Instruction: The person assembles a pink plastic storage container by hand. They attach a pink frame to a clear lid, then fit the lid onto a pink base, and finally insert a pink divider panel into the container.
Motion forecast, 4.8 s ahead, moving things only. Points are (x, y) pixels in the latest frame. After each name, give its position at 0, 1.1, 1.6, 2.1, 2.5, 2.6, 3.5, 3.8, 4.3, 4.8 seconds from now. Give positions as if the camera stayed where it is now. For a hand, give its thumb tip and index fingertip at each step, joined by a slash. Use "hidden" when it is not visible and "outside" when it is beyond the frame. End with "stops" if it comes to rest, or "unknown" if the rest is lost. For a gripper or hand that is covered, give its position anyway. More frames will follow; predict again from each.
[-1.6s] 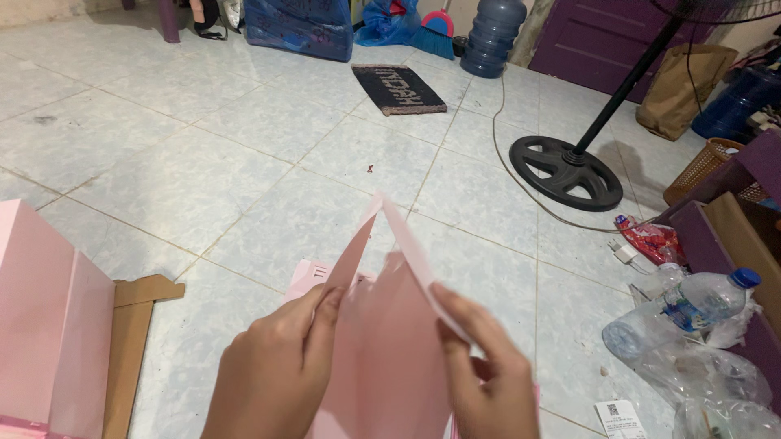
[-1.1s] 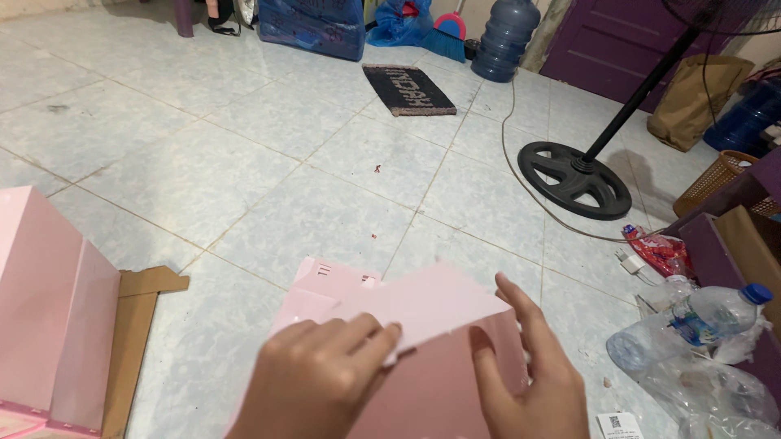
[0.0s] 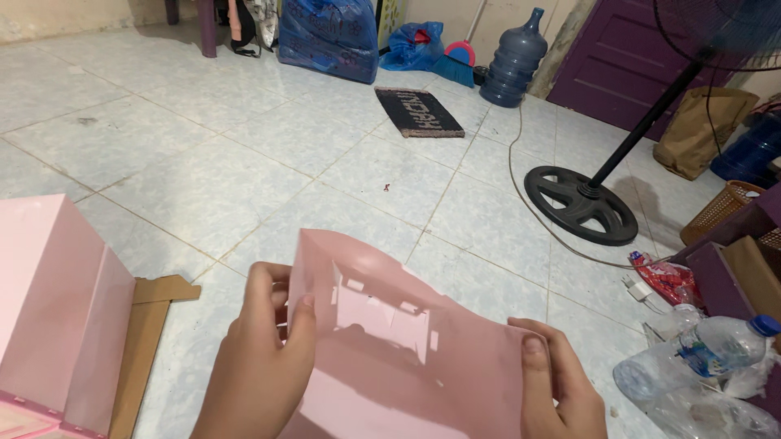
pink foldable plastic box body: (409, 348) (411, 357) (402, 356) (395, 345) (340, 375) (338, 365) (497, 292) (462, 261) (408, 262) (437, 306)
left hand: (310, 297)/(304, 287) (378, 327)/(370, 320) (354, 302)/(368, 302) (336, 282)/(343, 290) (292, 282)/(310, 314) (286, 288)/(308, 299) (464, 430)/(466, 396) (360, 291)/(328, 254) (254, 251)/(258, 254) (300, 276)/(304, 280)
right hand: (531, 339)/(517, 328) (485, 337)/(476, 352) (481, 339)/(474, 357) (494, 339)/(481, 343) (391, 385)/(387, 378) (384, 385)/(380, 376) (493, 342)/(487, 330) (492, 355)/(484, 341) (508, 355)/(515, 337) (505, 358)/(594, 317)

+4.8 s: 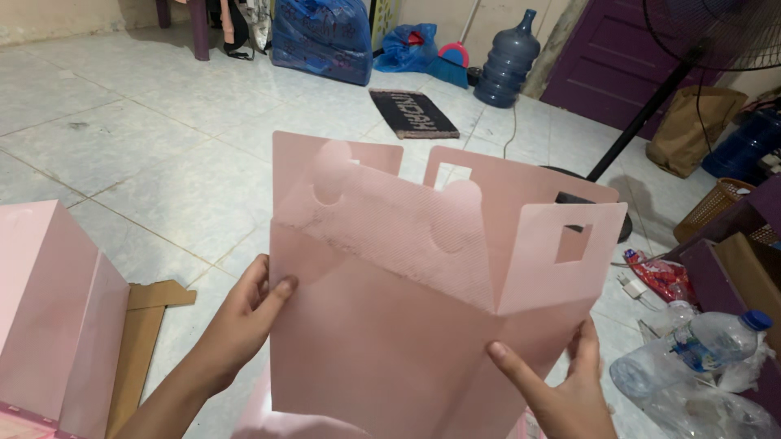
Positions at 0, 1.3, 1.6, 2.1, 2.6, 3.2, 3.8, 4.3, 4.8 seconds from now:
pink foldable plastic box body: (427, 305) (387, 338) (387, 340) (400, 343) (392, 351) (397, 357) (395, 359) (386, 367) (384, 379)
left hand: (292, 277)/(296, 281) (314, 305)/(306, 318) (313, 310)/(310, 310) (333, 343)/(340, 309) (325, 332)/(329, 301) (333, 336)/(349, 316) (324, 358)/(346, 350) (341, 376)/(334, 266) (361, 347)/(354, 313)
right hand: (495, 354)/(581, 313) (416, 400)/(464, 304) (440, 374)/(483, 317) (437, 395)/(462, 327) (438, 427)/(432, 391) (454, 427)/(439, 411) outside (445, 423)/(456, 408) outside/(446, 393)

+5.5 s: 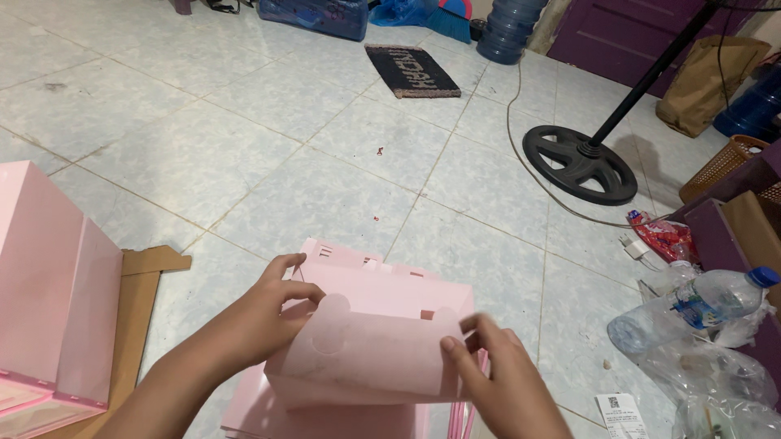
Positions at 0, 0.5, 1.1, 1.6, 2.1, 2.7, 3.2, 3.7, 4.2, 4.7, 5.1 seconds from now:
pink foldable plastic box body: (372, 344) (376, 341) (379, 343) (380, 350) (373, 348) (371, 341) (374, 351) (375, 350) (383, 366) stops
left hand: (329, 317)/(325, 309) (342, 345)/(319, 307) (336, 349)/(316, 337) (334, 351)/(309, 360) (327, 360)/(298, 353) (335, 344)/(304, 352) (332, 337)/(333, 327) (335, 341)/(320, 340) (334, 362)/(312, 358) (335, 358)/(324, 351) (337, 343)/(335, 322)
right hand: (446, 342)/(460, 342) (439, 337)/(461, 332) (442, 351)/(446, 322) (435, 360)/(446, 349) (432, 353)/(434, 335) (440, 344)/(438, 327) (433, 359)/(440, 343) (430, 353)/(439, 338) (430, 382)/(437, 354) (438, 391)/(439, 364) (445, 370)/(441, 360)

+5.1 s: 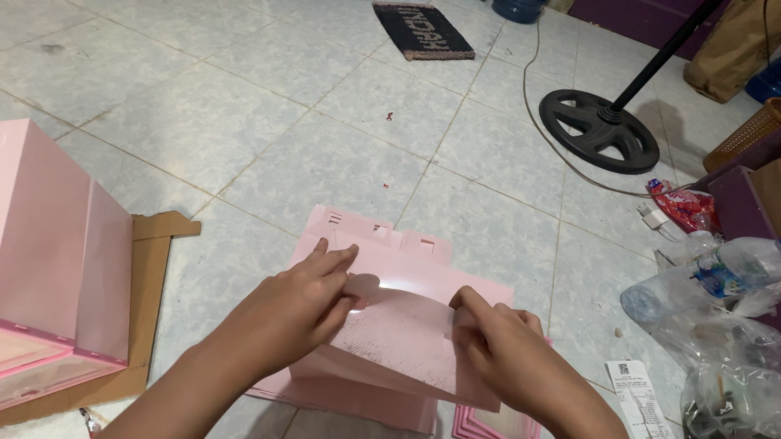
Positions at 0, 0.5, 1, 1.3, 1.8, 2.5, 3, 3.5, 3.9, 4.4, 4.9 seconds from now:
pink foldable plastic box body: (403, 327) (397, 327) (395, 327) (396, 331) (399, 347) (403, 344) (403, 341) (404, 327) stops
left hand: (350, 301)/(347, 281) (343, 303)/(341, 277) (342, 292)/(336, 299) (342, 306)/(332, 308) (360, 319)/(352, 318) (351, 389)/(360, 266) (349, 373)/(368, 261) (332, 382)/(362, 268) (349, 383)/(363, 265) (340, 383)/(354, 279) (340, 377)/(356, 276)
right hand: (460, 330)/(456, 321) (449, 341)/(451, 328) (446, 339)/(452, 312) (451, 338)/(452, 308) (399, 331)/(409, 298) (382, 324)/(383, 299) (376, 326)/(382, 280) (462, 422)/(468, 299) (451, 406)/(467, 293) (453, 404)/(455, 310) (452, 407)/(447, 303)

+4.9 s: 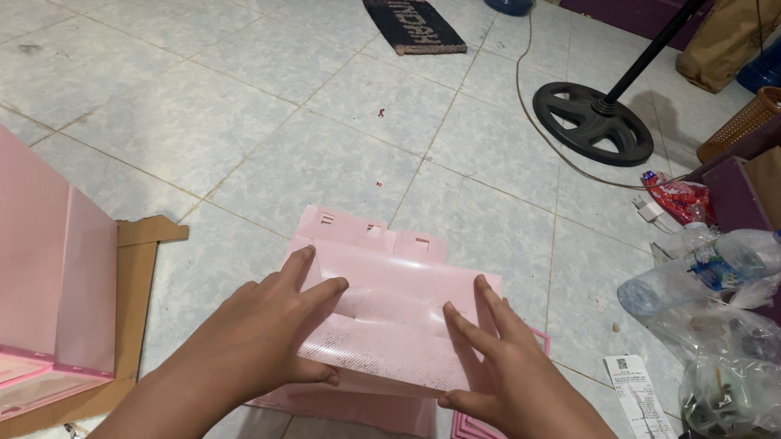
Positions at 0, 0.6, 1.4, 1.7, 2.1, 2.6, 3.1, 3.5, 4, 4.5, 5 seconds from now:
pink foldable plastic box body: (394, 327) (401, 340) (407, 340) (399, 327) (395, 314) (406, 270) (423, 207) (404, 247) (399, 244) (395, 239) (379, 267)
left hand: (329, 386)/(345, 279) (331, 386)/(363, 284) (333, 385)/(352, 287) (343, 370)/(351, 279) (347, 329)/(343, 255) (348, 277)/(341, 201) (336, 213)/(276, 127) (313, 203)/(277, 174) (312, 209)/(275, 194) (292, 193)/(282, 181) (235, 151)/(301, 180)
right hand: (446, 412)/(441, 305) (390, 423)/(403, 278) (370, 397)/(375, 286) (406, 401)/(418, 302) (448, 360)/(463, 276) (467, 327)/(482, 265) (514, 271)/(588, 216) (517, 263)/(554, 215) (509, 269)/(539, 227) (482, 302)/(543, 214) (524, 261)/(525, 230)

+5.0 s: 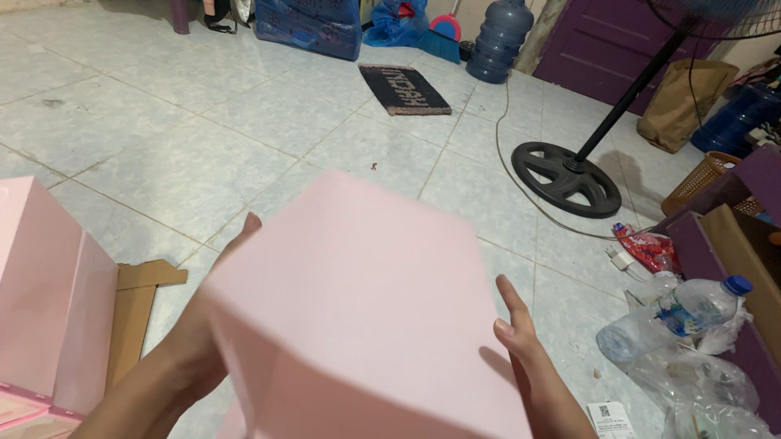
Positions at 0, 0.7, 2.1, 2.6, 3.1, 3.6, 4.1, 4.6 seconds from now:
pink foldable plastic box body: (372, 323) (384, 340) (376, 343) (377, 341) (367, 352) (309, 354) (326, 355) (371, 348)
left hand: (257, 227)/(305, 245) (289, 249)/(309, 248) (365, 371)/(365, 367) (371, 354)/(373, 349) (359, 380)/(363, 377) (401, 375)/(390, 348) (380, 352)/(377, 311) (296, 326)/(277, 314)
right hand: (498, 317)/(500, 287) (458, 339)/(442, 322) (406, 377)/(397, 360) (403, 357)/(399, 343) (447, 335)/(465, 325) (405, 348)/(402, 367) (419, 339)/(424, 360) (457, 348)/(462, 317)

